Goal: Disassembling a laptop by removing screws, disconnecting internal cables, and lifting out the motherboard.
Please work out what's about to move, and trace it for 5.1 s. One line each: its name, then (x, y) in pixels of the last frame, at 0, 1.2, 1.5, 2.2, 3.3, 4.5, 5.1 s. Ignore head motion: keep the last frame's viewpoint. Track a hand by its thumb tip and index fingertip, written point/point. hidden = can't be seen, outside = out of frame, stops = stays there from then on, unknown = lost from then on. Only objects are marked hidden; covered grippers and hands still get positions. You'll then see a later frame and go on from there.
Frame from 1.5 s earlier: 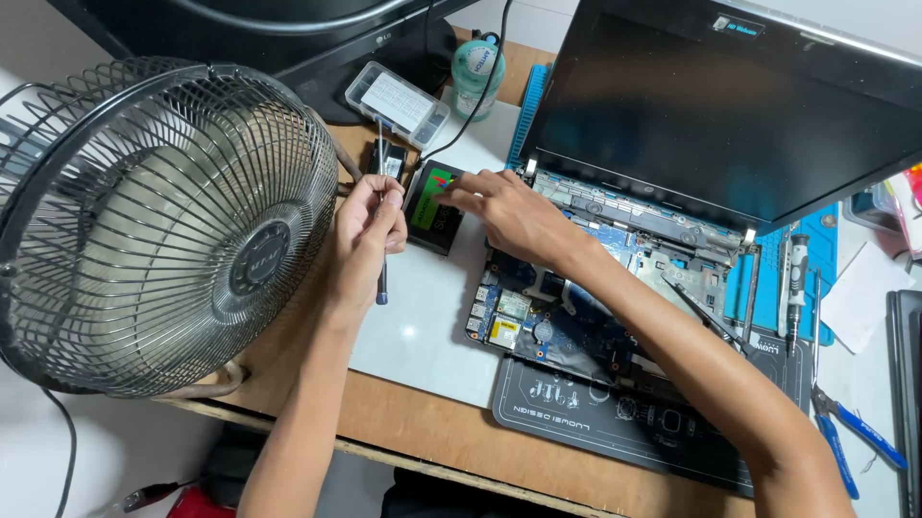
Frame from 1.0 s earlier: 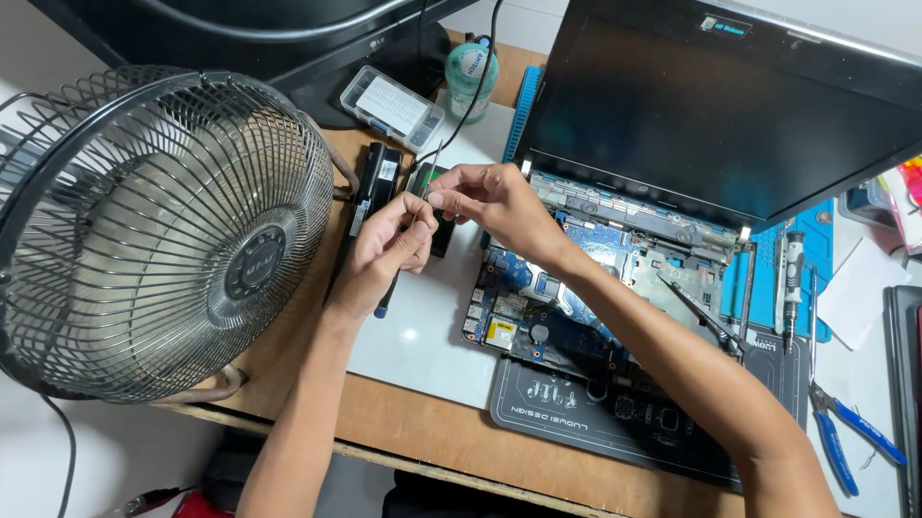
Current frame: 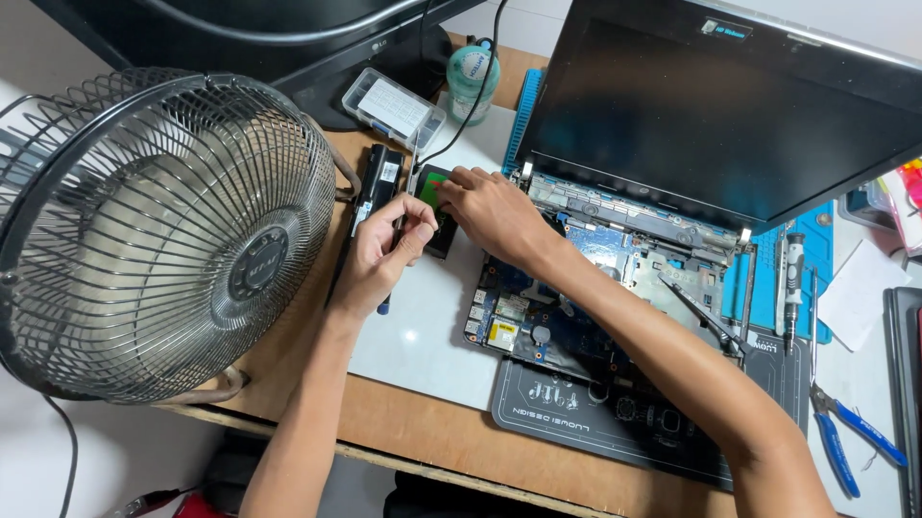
black screwdriver with blue cap: (398, 235) (533, 290) (565, 290) hidden outside outside (618, 349)
small wireless card with antenna wires: (511, 308) (511, 308) (511, 308) (511, 308) (514, 307) (599, 280) (577, 283)
left hand: (430, 227)/(436, 230) (557, 274)/(563, 280) (576, 281)/(574, 284) (554, 262)/(570, 252) (524, 315)/(516, 308) (613, 264)/(617, 257) (583, 262)/(591, 252)
right hand: (444, 203)/(444, 196) (539, 339)/(513, 344) (571, 340)/(564, 349) (614, 378)/(617, 375) outside outside (634, 359)/(630, 345)

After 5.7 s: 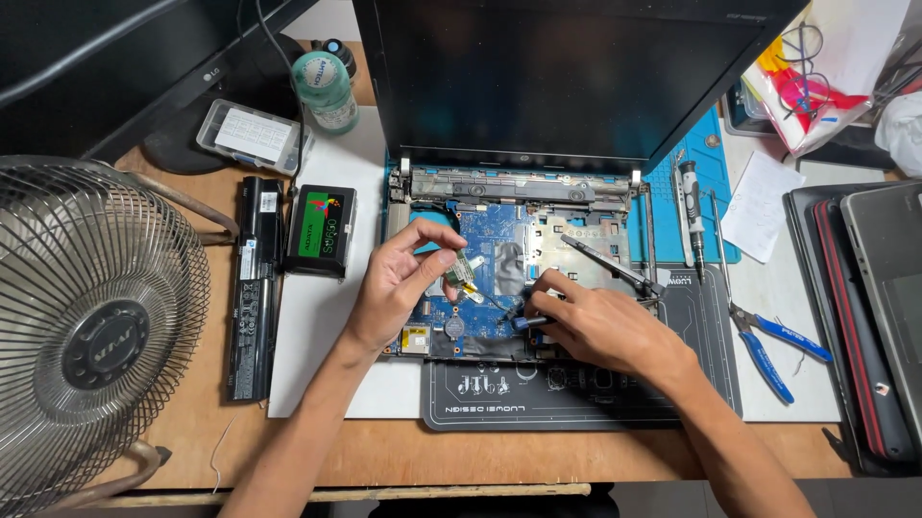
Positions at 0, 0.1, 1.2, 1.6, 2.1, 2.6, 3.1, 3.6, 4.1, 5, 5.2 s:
black screwdriver with blue cap: (530, 321) (531, 323) (646, 327) (714, 292) (705, 289) (707, 293) (801, 296) (820, 352) (775, 345) (752, 351) (753, 354)
small wireless card with antenna wires: (458, 270) (458, 269) (502, 266) (561, 240) (629, 218) (615, 208) stops
left hand: (451, 251)/(461, 242) (450, 250)/(459, 240) (493, 279)/(499, 262) (553, 248)/(561, 229) (637, 230)/(643, 206) (626, 256)/(641, 238) (629, 313)/(647, 298) (641, 324)/(647, 299) (637, 332)/(642, 314) (628, 338)/(643, 317) (627, 338)/(643, 315)
right hand: (553, 328)/(532, 310) (552, 331)/(535, 314) (601, 341)/(607, 334) (682, 310)/(679, 262) (687, 301)/(684, 290) (696, 298)/(690, 271) (794, 305)/(779, 261) (803, 350)/(909, 377) (761, 350)/(858, 365) (776, 369)/(844, 367) (755, 371)/(838, 365)

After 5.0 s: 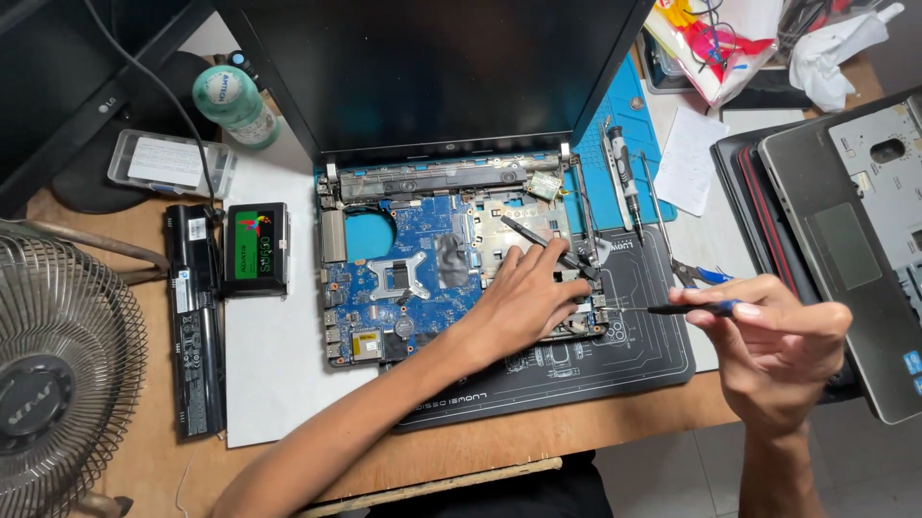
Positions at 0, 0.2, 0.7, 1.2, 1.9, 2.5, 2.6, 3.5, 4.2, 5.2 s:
black screwdriver with blue cap: (671, 308) (683, 319) (680, 321) (664, 321) (663, 328) (731, 283) (735, 274) (672, 245) (603, 137) (585, 79)
opened laptop with blue motherboard: (455, 210) (455, 210) (455, 210) (455, 210) (455, 210) (455, 210) (455, 210) (455, 210) (453, 210) (450, 192)
left hand: (573, 311)/(585, 288) (573, 311)/(585, 287) (577, 312)/(584, 291) (586, 307)/(595, 291) (584, 310)/(595, 295) (590, 287)/(585, 283) (589, 277)/(586, 271) (533, 307)/(531, 270) (318, 240)/(308, 211) (317, 218)/(322, 201)
right hand: (696, 321)/(750, 311) (679, 326)/(744, 309) (711, 312)/(746, 306) (699, 307)/(729, 295) (681, 333)/(725, 318) (769, 273)/(867, 272) (772, 263)/(862, 269) (703, 224)/(726, 204) (606, 100)/(622, 74) (589, 64)/(611, 65)

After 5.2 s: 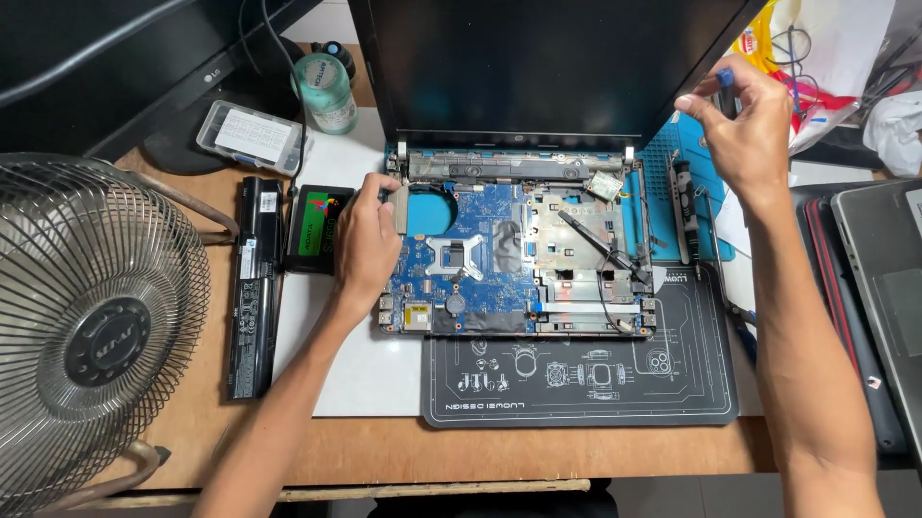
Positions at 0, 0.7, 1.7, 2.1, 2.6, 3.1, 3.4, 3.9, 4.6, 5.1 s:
black screwdriver with blue cap: (728, 104) (773, 179) (750, 183) (735, 185) (732, 179) (765, 174) stops
silver and black precision screwdriver: (687, 210) (687, 210) (687, 210) (687, 210) (687, 210) (688, 189) (685, 195) (787, 213) (810, 217) (810, 217)
left hand: (387, 205)/(395, 189) (449, 247)/(449, 232) (516, 313)/(517, 287) (514, 313)/(519, 290) (516, 312)/(518, 294) (516, 316)/(522, 305) (516, 320)/(524, 302) stops
right hand: (676, 93)/(699, 97) (760, 124)/(722, 141) (737, 205)/(749, 193) (734, 211)/(741, 195) (732, 209)/(730, 198) (669, 208)/(697, 187) (662, 211)/(684, 197) (770, 220)/(786, 218) (674, 164)/(688, 157) (704, 156)/(709, 135)

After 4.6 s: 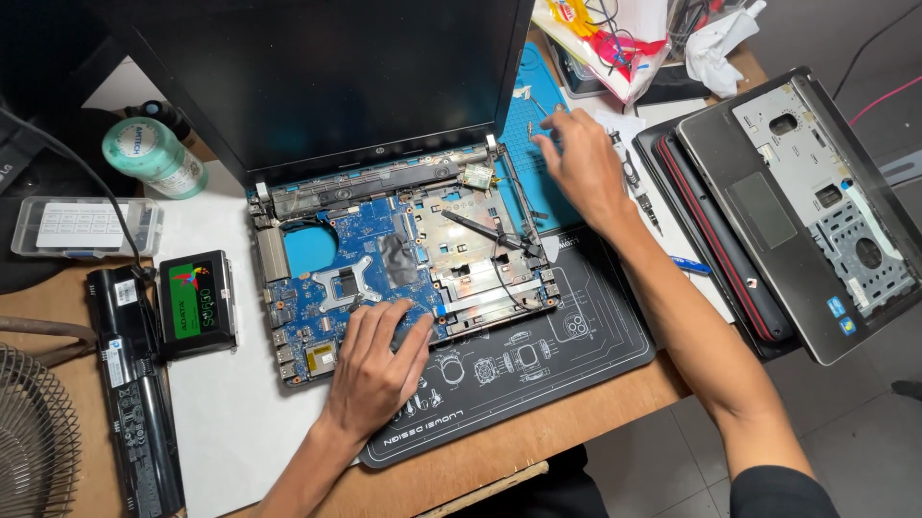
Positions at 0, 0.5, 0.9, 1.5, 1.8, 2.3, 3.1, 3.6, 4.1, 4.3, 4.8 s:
small USB board with white ribbon cable: (542, 282) (542, 282) (542, 282) (542, 282) (542, 282) (542, 282) (542, 280) (542, 279) (537, 270) (546, 257) (605, 215)
right hand: (532, 139)/(543, 129) (557, 125)/(555, 104) (581, 118)/(578, 105) (550, 90)/(554, 81) (534, 170)/(536, 164) (538, 214)/(540, 208) (542, 282)/(549, 268) (542, 282)/(548, 270) (548, 276)/(551, 263) (550, 260)/(549, 250) (595, 197)/(585, 194)

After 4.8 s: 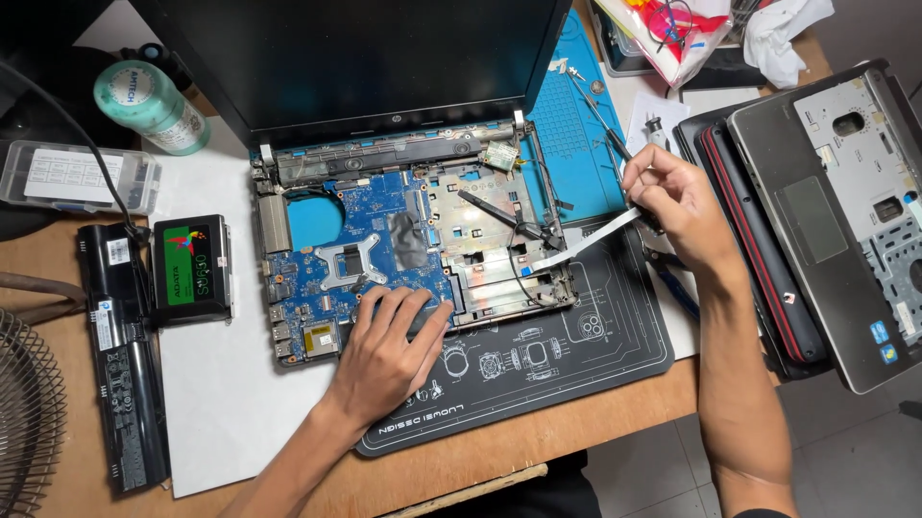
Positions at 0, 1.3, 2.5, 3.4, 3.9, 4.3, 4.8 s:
small USB board with white ribbon cable: (640, 211) (426, 288) (419, 304) (424, 314) (425, 314) (421, 310) (412, 306)
left hand: (439, 327)/(447, 309) (419, 310)/(402, 291) (410, 318)/(399, 290) (409, 335)/(418, 335) (411, 335)/(420, 336) (416, 323)/(400, 301) (391, 315)/(396, 300)
right hand: (632, 192)/(620, 186) (436, 298)/(440, 278) (442, 303)/(447, 275) (444, 323)/(452, 327) (443, 325)/(450, 329) (444, 305)/(454, 295) (414, 330)/(423, 290)

